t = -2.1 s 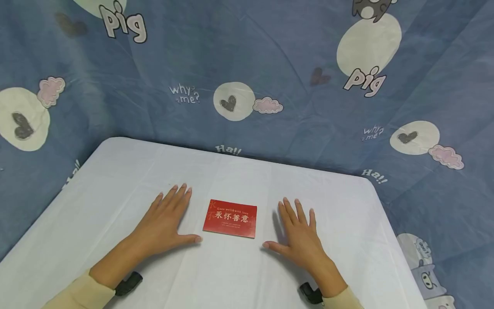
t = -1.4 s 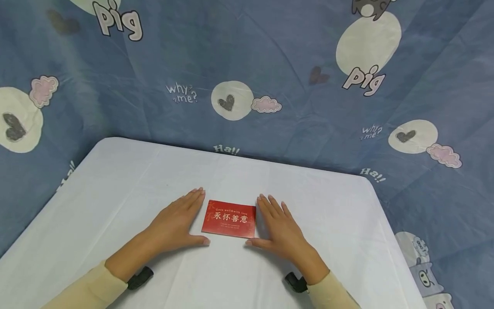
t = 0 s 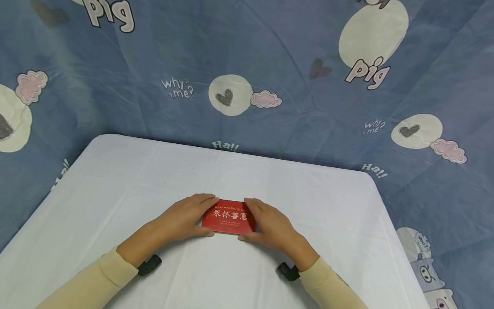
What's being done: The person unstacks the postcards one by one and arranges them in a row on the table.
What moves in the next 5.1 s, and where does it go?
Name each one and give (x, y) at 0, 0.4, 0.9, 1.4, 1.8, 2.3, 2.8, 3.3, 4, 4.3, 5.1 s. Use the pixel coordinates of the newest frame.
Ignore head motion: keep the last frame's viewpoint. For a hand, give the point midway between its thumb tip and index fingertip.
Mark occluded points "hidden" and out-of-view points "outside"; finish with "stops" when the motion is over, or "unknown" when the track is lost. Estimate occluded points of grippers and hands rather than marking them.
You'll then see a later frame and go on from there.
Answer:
red postcard with large horizontal lettering: (229, 217) (228, 208) (220, 186) (214, 169) (208, 163) stops
left hand: (209, 216) (207, 207) (199, 185) (194, 169) (189, 163) (186, 163) (188, 164) (198, 170) (203, 206) (205, 216) (207, 216)
right hand: (235, 218) (235, 209) (227, 188) (220, 171) (213, 167) (210, 170) (210, 171) (221, 174) (233, 207) (239, 221) (240, 221)

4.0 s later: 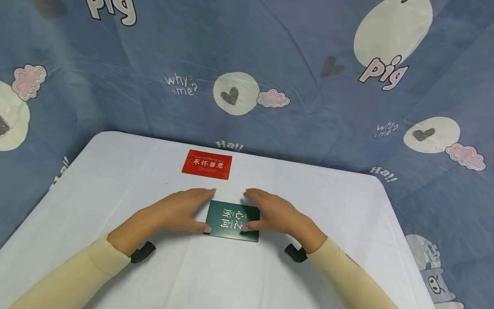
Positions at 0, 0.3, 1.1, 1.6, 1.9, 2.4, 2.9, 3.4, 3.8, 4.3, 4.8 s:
green postcard with large white characters: (232, 221) (232, 221) (233, 222) (233, 221) (233, 221) (233, 221) (233, 221) (234, 220) (235, 219) (237, 217) (239, 210)
left hand: (206, 209) (208, 219) (210, 219) unknown
right hand: (236, 210) (243, 225) (244, 225) unknown

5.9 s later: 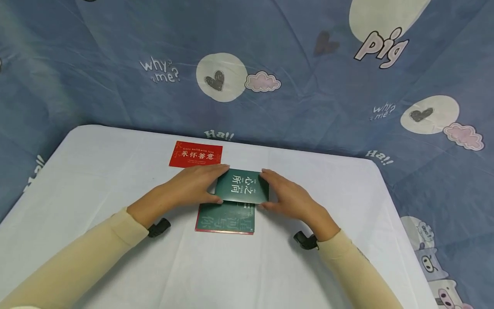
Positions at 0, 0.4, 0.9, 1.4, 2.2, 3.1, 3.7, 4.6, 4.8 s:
green postcard with large white characters: (242, 186) (244, 180) (245, 171) (248, 164) stops
left hand: (218, 185) (221, 179) (222, 171) (226, 163) (225, 160) (227, 161) (227, 158) (224, 176) (221, 182)
right hand: (253, 189) (254, 183) (253, 174) (256, 165) (255, 163) (254, 165) (253, 162) (241, 180) (239, 188)

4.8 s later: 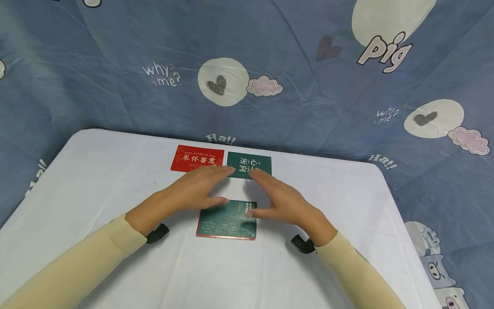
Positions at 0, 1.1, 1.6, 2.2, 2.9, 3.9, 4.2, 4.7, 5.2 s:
green postcard with small text: (228, 219) (228, 218) (227, 219) (228, 219) (228, 218) (243, 201) (249, 196) (259, 189) (269, 185)
left hand: (223, 187) (216, 216) (212, 218) (211, 218) (212, 217) (226, 201) (233, 197) (242, 190) (254, 185)
right hand: (241, 193) (235, 219) stops

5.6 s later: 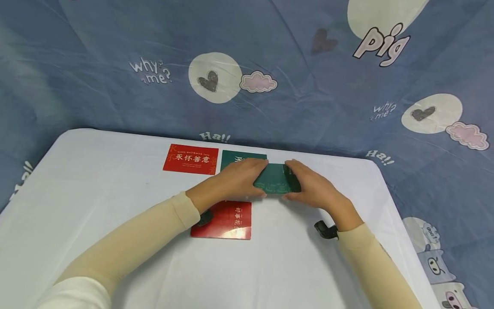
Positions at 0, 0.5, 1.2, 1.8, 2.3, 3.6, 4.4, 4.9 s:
green postcard with small text: (276, 179) (285, 169) (289, 164) stops
left hand: (259, 178) (269, 169) (274, 164) stops
right hand: (277, 180) (285, 171) (289, 164) (291, 165) (290, 165) (283, 164) (265, 178) (247, 203)

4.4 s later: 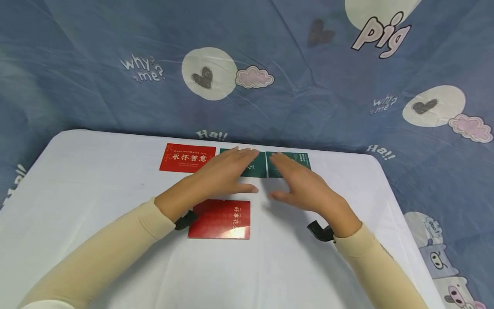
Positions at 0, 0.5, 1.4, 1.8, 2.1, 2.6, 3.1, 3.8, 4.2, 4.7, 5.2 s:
glossy red postcard with vertical lettering: (220, 219) (220, 219) (219, 219) (220, 219) (220, 220) (220, 219) (221, 218) (230, 208) (241, 205) (264, 199) (283, 199)
left hand: (249, 173) (231, 194) (199, 219) (199, 220) (200, 219) (200, 219) (200, 218) (210, 208) (221, 205) (243, 199) (264, 199)
right hand: (263, 177) (245, 202) (230, 221) stops

